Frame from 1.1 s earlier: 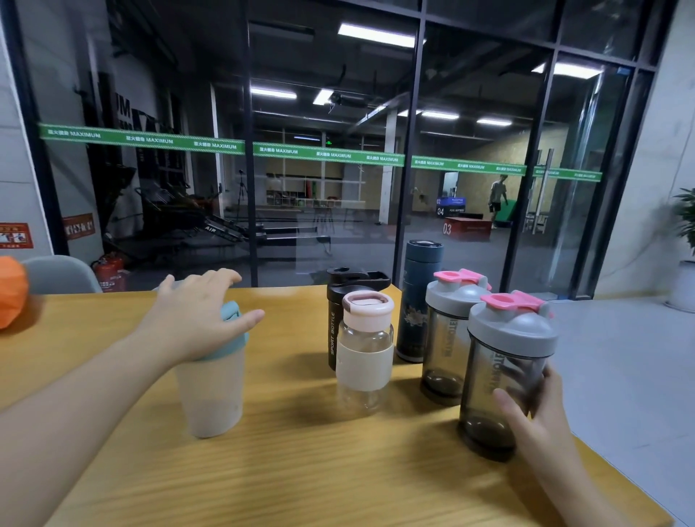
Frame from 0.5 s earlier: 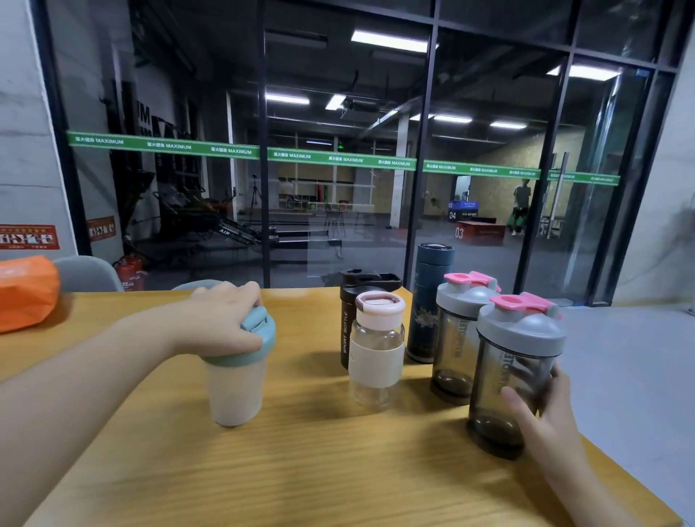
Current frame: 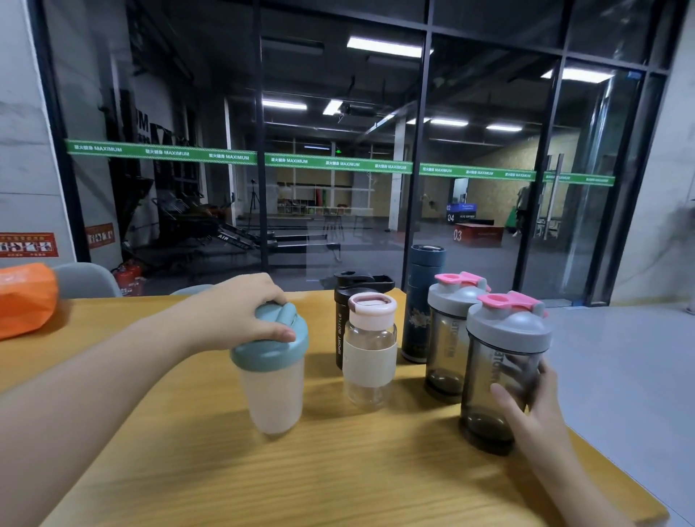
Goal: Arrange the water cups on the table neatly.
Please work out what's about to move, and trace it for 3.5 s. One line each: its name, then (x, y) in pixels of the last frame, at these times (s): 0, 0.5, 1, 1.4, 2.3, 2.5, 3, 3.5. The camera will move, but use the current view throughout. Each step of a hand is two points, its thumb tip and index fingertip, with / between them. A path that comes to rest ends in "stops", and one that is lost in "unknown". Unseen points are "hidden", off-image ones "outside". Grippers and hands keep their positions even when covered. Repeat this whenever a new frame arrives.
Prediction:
translucent shaker bottle with teal lid: (271, 369) (344, 382) (376, 393) (392, 399) stops
left hand: (299, 332)/(294, 311) (381, 324)/(346, 311) (421, 337)/(373, 326) (444, 348)/(385, 337) (366, 289)/(357, 306) (369, 291)/(366, 307) (362, 289)/(370, 300) (347, 293)/(360, 310)
right hand: (489, 390)/(516, 347) (488, 390)/(516, 348) (490, 391)/(518, 347) (489, 390)/(516, 347) (486, 392)/(519, 347) (488, 395)/(516, 347) (489, 394)/(516, 347) (507, 383)/(549, 339)

